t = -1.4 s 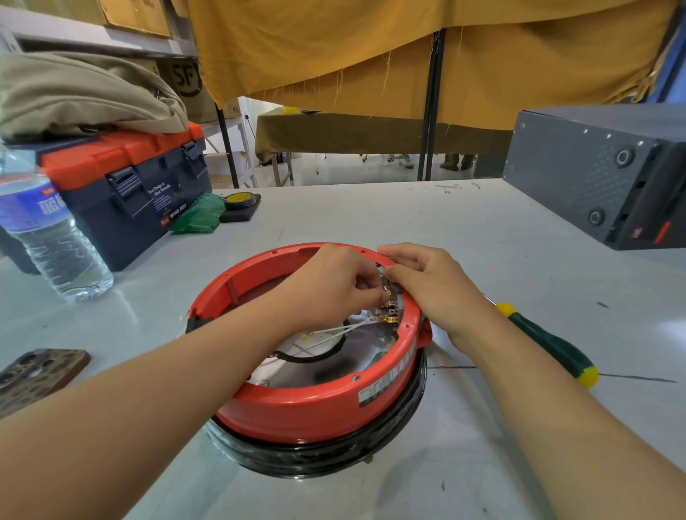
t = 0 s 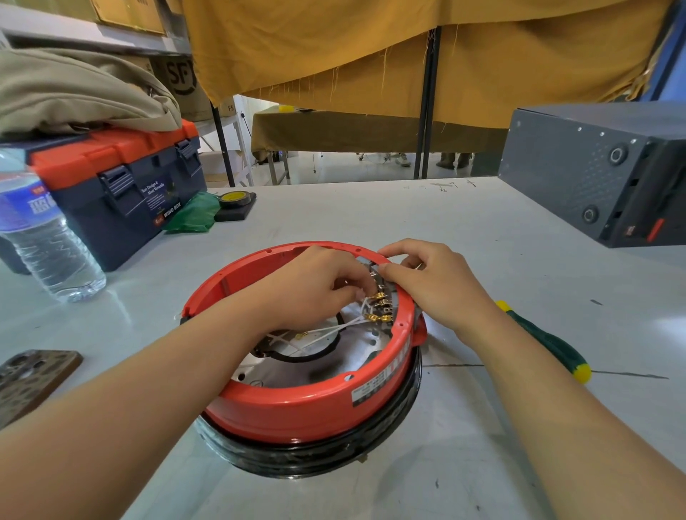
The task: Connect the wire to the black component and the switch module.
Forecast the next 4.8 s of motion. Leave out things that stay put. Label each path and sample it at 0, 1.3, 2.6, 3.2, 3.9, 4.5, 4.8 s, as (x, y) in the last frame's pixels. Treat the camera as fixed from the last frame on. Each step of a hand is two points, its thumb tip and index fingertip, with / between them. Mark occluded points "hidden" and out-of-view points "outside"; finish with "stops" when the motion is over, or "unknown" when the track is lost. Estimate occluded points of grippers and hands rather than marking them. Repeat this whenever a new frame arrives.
white jumper wire with brass connectors: (367, 305) (371, 307) (378, 307) (377, 308) (381, 308) (375, 313) (375, 313)
left hand: (364, 287)/(380, 292) (368, 287)/(373, 293) (371, 306)/(374, 313) (372, 303)/(371, 310) (377, 304)/(375, 310) (373, 299)/(383, 305) (369, 303)/(383, 304)

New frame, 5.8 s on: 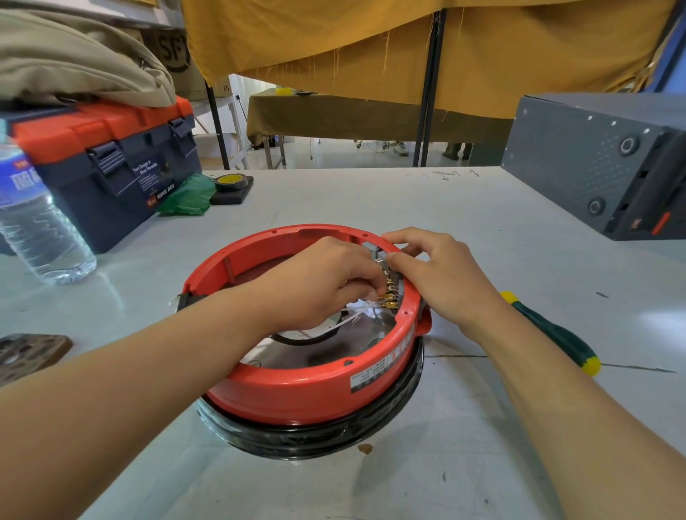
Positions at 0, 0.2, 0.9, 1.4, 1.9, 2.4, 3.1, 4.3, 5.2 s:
red and black round appliance base: (304, 340) (304, 340) (305, 340) (315, 342) (338, 351) (342, 354) (337, 355) (338, 354) (325, 353)
white jumper wire with brass connectors: (377, 302) (377, 301) (378, 301) (376, 279) (362, 296) stops
long white wire with brass terminals: hidden hidden hidden hidden (144, 345) (165, 313) (192, 273) (146, 234) (139, 269)
left hand: (377, 285)/(382, 292) (377, 285)/(382, 290) (380, 283)/(385, 291) (366, 266)/(371, 267) (229, 251)/(247, 244) (196, 288)/(198, 279) (195, 268)/(205, 262) (160, 238)/(157, 213) (177, 208)/(177, 189)
right hand: (387, 248)/(372, 235) (387, 247)/(371, 236) (387, 246)/(371, 237) (388, 248)/(386, 234) (400, 253)/(389, 243) (394, 248)/(381, 240) (388, 251)/(377, 242) stops

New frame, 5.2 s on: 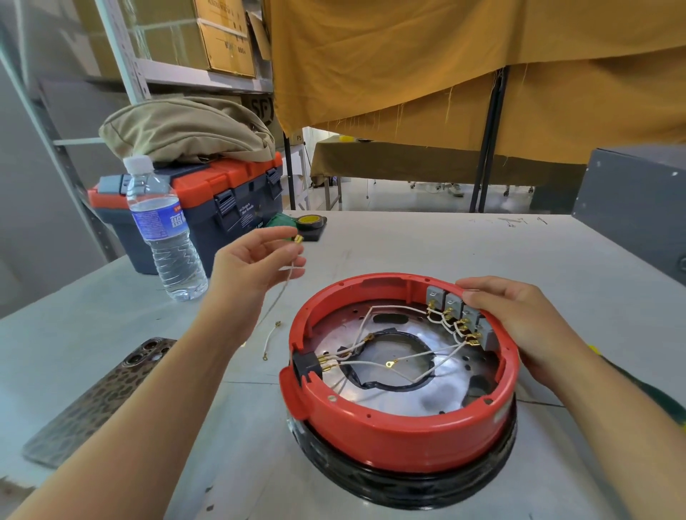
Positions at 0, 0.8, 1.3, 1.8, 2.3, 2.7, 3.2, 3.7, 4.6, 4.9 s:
red and black round appliance base: (402, 384) (396, 396) (383, 396) (381, 395) (373, 390) stops
long white wire with brass terminals: (278, 295) (380, 331) (378, 327) (375, 325) (377, 318) (379, 323) (393, 320) (430, 314) stops
left hand: (296, 249)/(299, 234) (402, 294)/(411, 289) (416, 295)/(418, 298) (420, 302)/(424, 306) (416, 313)/(424, 309) (423, 318)/(428, 317) (427, 318)/(431, 318) (427, 315)/(439, 313) (432, 308)/(440, 315) (433, 307)/(439, 313)
right hand: (461, 297)/(451, 285) (453, 300)/(455, 300) (450, 296)/(448, 299) (450, 303)/(434, 273) (448, 302)/(430, 275) (446, 303)/(428, 282) (445, 301)/(427, 283) (445, 301)/(433, 291) (448, 297)/(436, 288) (448, 296)/(437, 285)

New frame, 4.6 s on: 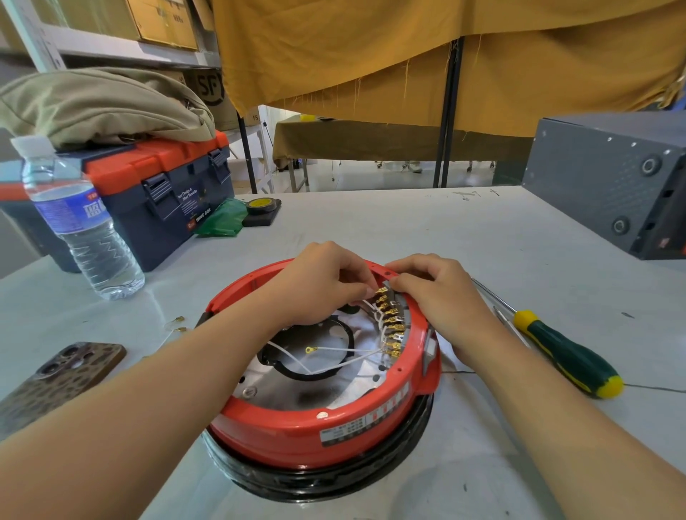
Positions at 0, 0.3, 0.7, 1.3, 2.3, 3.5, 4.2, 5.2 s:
red and black round appliance base: (319, 377) (319, 377) (320, 376) (344, 352) (354, 350) (337, 351) (330, 350) (330, 350)
long white wire with brass terminals: (374, 294) (376, 293) (376, 293) (347, 280) stops
short white wire with ring terminal: hidden hidden hidden (206, 333) (212, 296) (385, 283) (391, 290) (395, 289)
left hand: (375, 287)/(381, 294) (375, 285)/(381, 292) (376, 288)/(381, 291) (248, 256)/(257, 255) (233, 293)/(237, 287) (383, 273)/(393, 272) (397, 288)/(396, 288) (403, 288)/(402, 291)
right hand: (391, 274)/(380, 265) (391, 273)/(380, 263) (392, 275)/(379, 267) (410, 276)/(399, 264) (413, 273)/(401, 264) (410, 272)/(397, 263) stops

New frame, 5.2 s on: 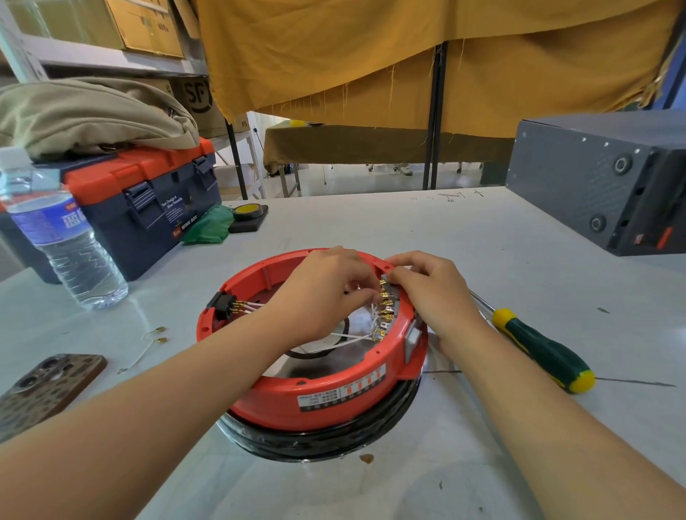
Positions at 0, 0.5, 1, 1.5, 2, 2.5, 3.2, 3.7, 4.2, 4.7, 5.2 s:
red and black round appliance base: (312, 354) (312, 353) (312, 353) (312, 353) (313, 353) (314, 350) (331, 341) (332, 340) (327, 340) (321, 342) (313, 341)
short white wire with ring terminal: (373, 292) (376, 291) (377, 291) (378, 292) (366, 288) (352, 295) (352, 295) (352, 295) (352, 295) (352, 295) hidden
white wire with two brass spade connectors: (143, 352) (143, 352) (143, 352) (143, 352) (143, 352) hidden hidden (170, 313) (166, 263) (302, 275) (328, 282)
left hand: (381, 291)/(381, 293) (383, 290)/(385, 293) (377, 288)/(384, 292) (382, 285)/(389, 290) (383, 287)/(388, 288) (258, 263)/(267, 264) (159, 326)/(176, 310) (202, 319)/(199, 305) (196, 266)/(200, 246) (314, 283)/(323, 268) (341, 284)/(342, 272)
right hand: (389, 269)/(379, 262) (390, 266)/(384, 260) (391, 266)/(384, 262) (390, 267)/(383, 265) (388, 267)/(383, 265) (379, 282)/(366, 266) (387, 279)/(373, 266) (388, 278)/(374, 267) (384, 275)/(379, 266) (391, 282)/(375, 273) (376, 267)/(375, 260)

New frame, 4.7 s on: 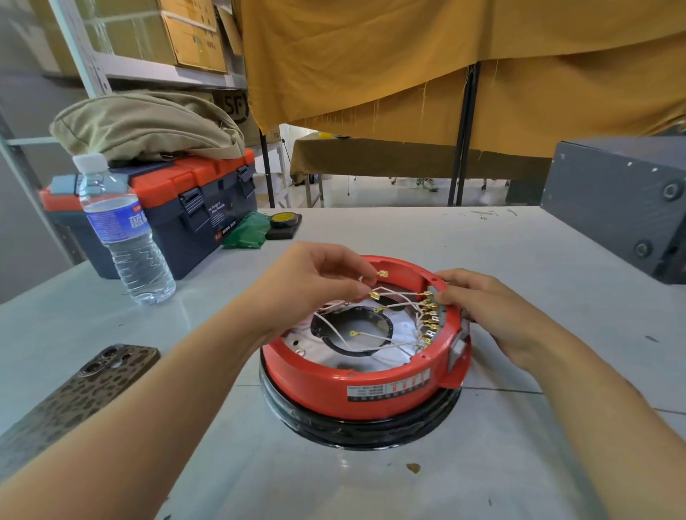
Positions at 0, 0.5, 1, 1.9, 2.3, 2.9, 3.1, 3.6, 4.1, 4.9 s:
white wire with two brass spade connectors: (364, 284) (388, 292) (404, 297) (418, 314) (417, 311) (420, 309) (422, 310) (424, 310) (427, 311) (417, 304)
left hand: (364, 292)/(375, 279) (390, 295)/(392, 284) (399, 295)/(405, 292) (411, 305)/(415, 308) (417, 302)/(423, 305) (419, 301)/(423, 305) (419, 301)/(422, 307) (422, 300)/(426, 307) (424, 301)/(433, 304) (424, 319)/(423, 316)
right hand: (434, 296)/(418, 286) (420, 281)/(417, 273) (423, 287)/(421, 263) (425, 286)/(421, 268) (425, 286)/(421, 268) (426, 280)/(428, 270) (425, 277)/(427, 275) stops

